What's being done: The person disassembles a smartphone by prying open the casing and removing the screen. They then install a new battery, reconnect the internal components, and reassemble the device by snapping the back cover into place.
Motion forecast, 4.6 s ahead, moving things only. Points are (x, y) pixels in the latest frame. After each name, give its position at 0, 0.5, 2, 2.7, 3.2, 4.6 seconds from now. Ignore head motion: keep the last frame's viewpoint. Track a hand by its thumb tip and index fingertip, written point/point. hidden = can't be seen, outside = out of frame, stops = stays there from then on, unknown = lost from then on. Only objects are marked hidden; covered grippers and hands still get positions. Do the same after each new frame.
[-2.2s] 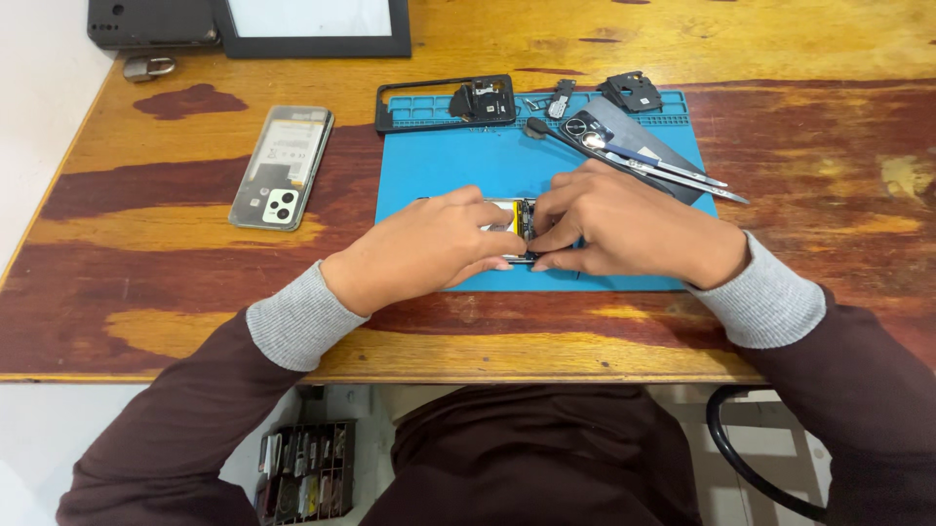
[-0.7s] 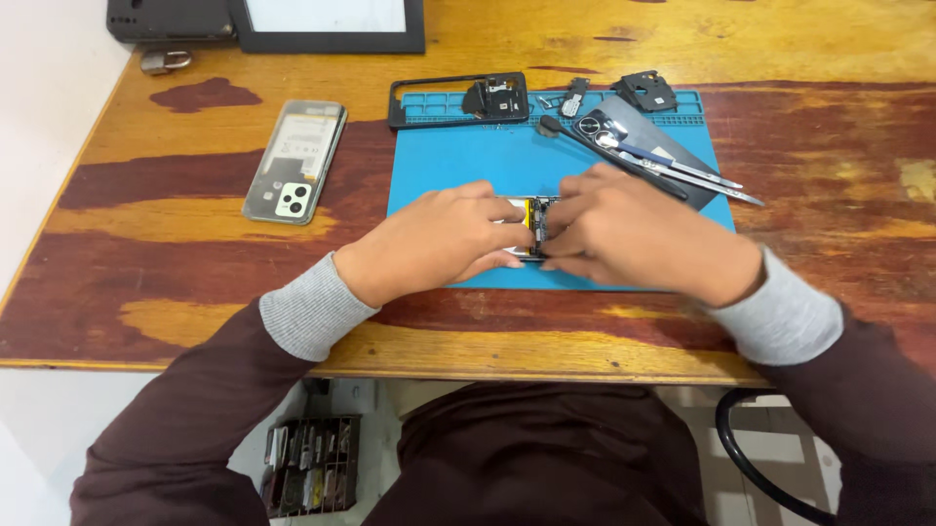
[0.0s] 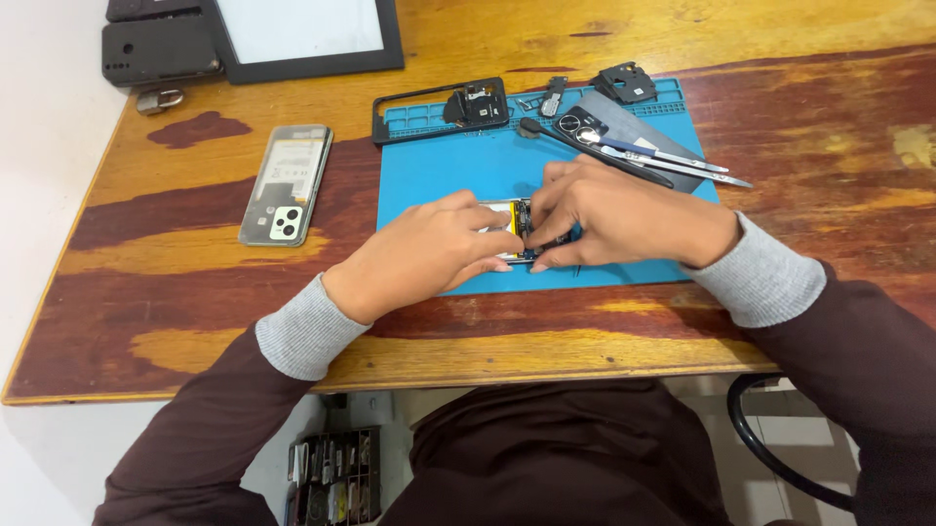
right hand: (542, 280)/(534, 257) (539, 279)/(539, 257) (542, 284)/(536, 258) (564, 230)/(584, 219) (564, 237)/(573, 220) (564, 240)/(571, 224)

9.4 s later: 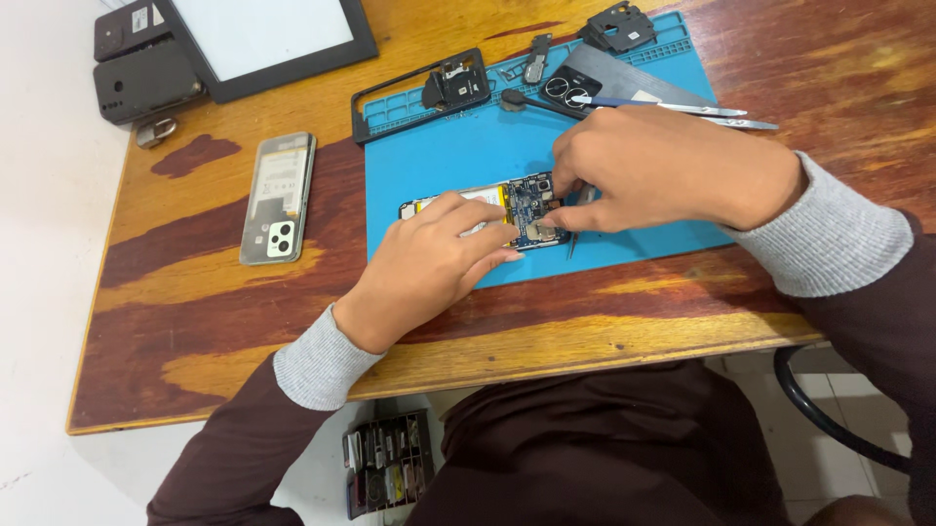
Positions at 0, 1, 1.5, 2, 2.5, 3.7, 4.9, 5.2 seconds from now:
left hand: (514, 260)/(508, 235) (507, 254)/(506, 231) (511, 256)/(499, 231) (511, 257)/(503, 233) (487, 248)/(504, 232) (514, 254)/(492, 232) (395, 189)/(393, 169) (405, 202)/(389, 186)
right hand: (554, 224)/(555, 193) (549, 224)/(560, 192) (546, 224)/(560, 190) (547, 226)/(562, 191) (549, 226)/(563, 191) (555, 228)/(520, 221) (548, 228)/(514, 225) (545, 223)/(520, 218)

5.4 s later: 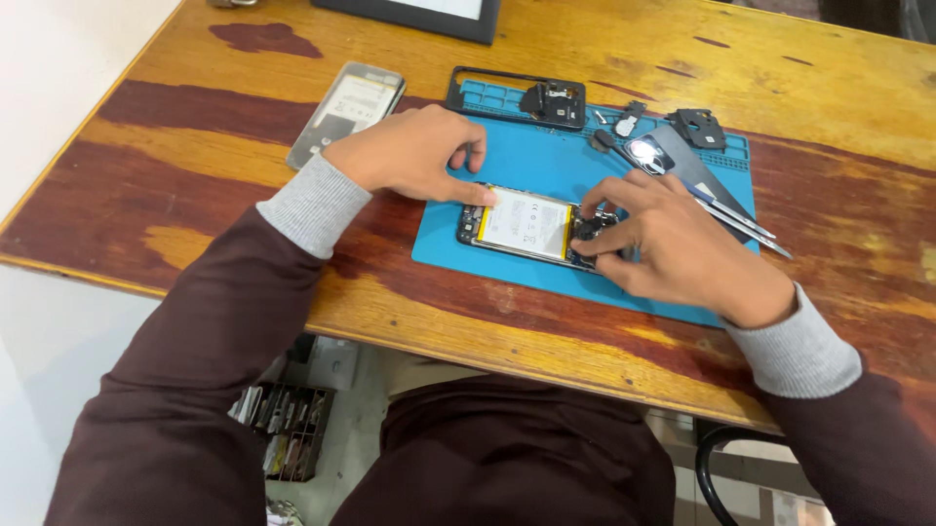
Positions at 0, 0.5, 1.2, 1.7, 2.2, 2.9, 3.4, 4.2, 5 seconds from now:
black plastic phone midframe: (516, 98) (516, 98) (516, 98) (516, 98) (558, 105) (565, 139) (569, 185) (570, 175) (554, 189)
silver precision screwdriver: (639, 259) (639, 259) (639, 259) (639, 259) (670, 257) hidden hidden hidden hidden
left hand: (486, 206)/(462, 171) (522, 222)/(532, 177) (501, 133)/(488, 55) (499, 128)/(495, 40) (515, 105)/(518, 70) (527, 114)/(520, 139) (524, 211)/(555, 121) (523, 215)/(556, 118) (508, 217)/(531, 137)
right hand: (603, 268)/(582, 254) (613, 250)/(585, 232) (647, 212)/(634, 194) (659, 234)/(629, 211) (679, 259)/(661, 234) (699, 225)/(689, 226) (650, 232)/(660, 157) (613, 243)/(629, 144) (599, 237)/(609, 163)

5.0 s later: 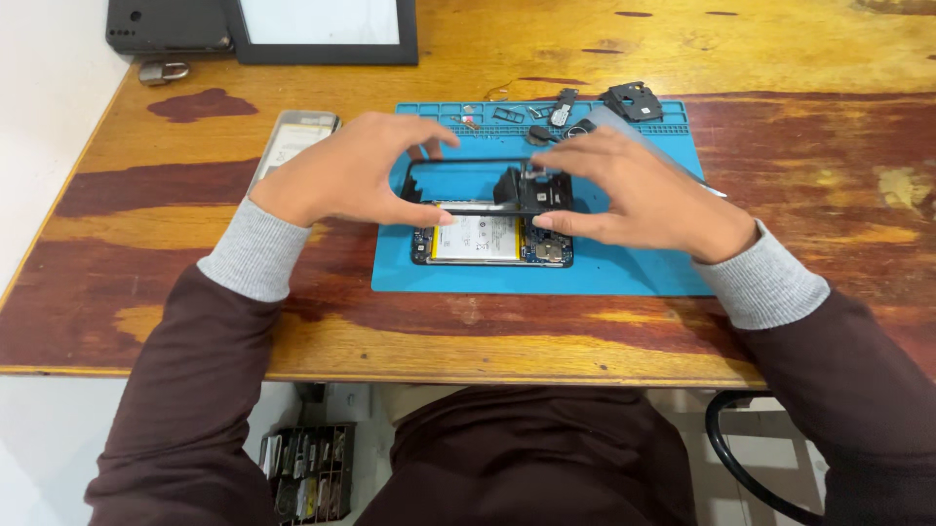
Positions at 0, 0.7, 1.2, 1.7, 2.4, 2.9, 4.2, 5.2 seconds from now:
opened smartphone with battery: (491, 238) (491, 238) (491, 238) (491, 238) (492, 233) (495, 190) (512, 153) (518, 133)
black plastic phone midframe: (488, 188) (495, 226) (494, 228) (491, 231) (493, 229) (495, 178) (514, 115) hidden
left hand: (448, 225)/(455, 142) (450, 269)/(456, 191) (441, 284)/(457, 194) (432, 294)/(450, 202) (435, 277)/(445, 205) (442, 200)/(453, 181) (451, 170)/(459, 137) (424, 128)/(444, 120)
right hand: (539, 227)/(535, 153) (553, 268)/(549, 199) (549, 278)/(542, 199) (571, 280)/(544, 198) (573, 271)/(545, 208) (565, 199)/(558, 179) (581, 146)/(589, 151) (581, 152)/(568, 109)

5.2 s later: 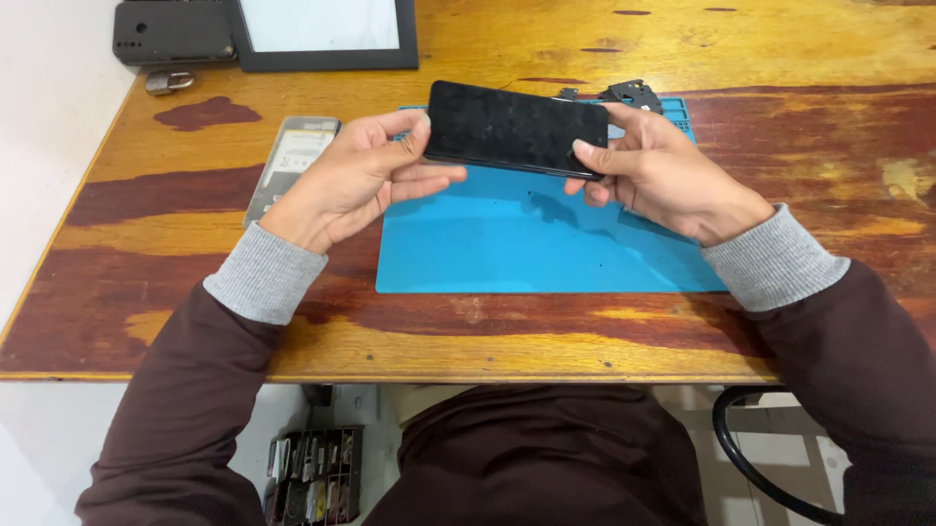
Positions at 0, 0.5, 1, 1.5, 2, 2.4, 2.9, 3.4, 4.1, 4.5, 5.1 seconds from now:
opened smartphone with battery: (516, 131) (518, 137) (513, 146) (515, 144) (512, 143) (518, 146) (522, 151) (527, 180) (515, 196) (517, 199) (496, 212)
black plastic phone midframe: hidden hidden hidden hidden hidden (517, 110) (522, 118) (526, 152) (516, 170) (518, 181) (496, 207)
left hand: (423, 128)/(444, 120) (443, 158)/(452, 164) (463, 162)/(473, 166) (461, 168)/(466, 163) (432, 144)/(439, 138) (441, 156)/(438, 133) (438, 151)/(434, 125) (457, 190)/(458, 182) (444, 178)/(437, 174) (463, 210)/(450, 184) (464, 217)/(468, 201)
right hand: (580, 150)/(568, 107) (579, 147)/(573, 102) (573, 156)/(565, 111) (561, 175)/(564, 124) (560, 169)/(554, 130) (560, 172)/(557, 137) (566, 169)/(569, 143) (571, 180)/(563, 147) (567, 200)/(564, 169) (575, 200)/(568, 182) (532, 231)/(515, 202)

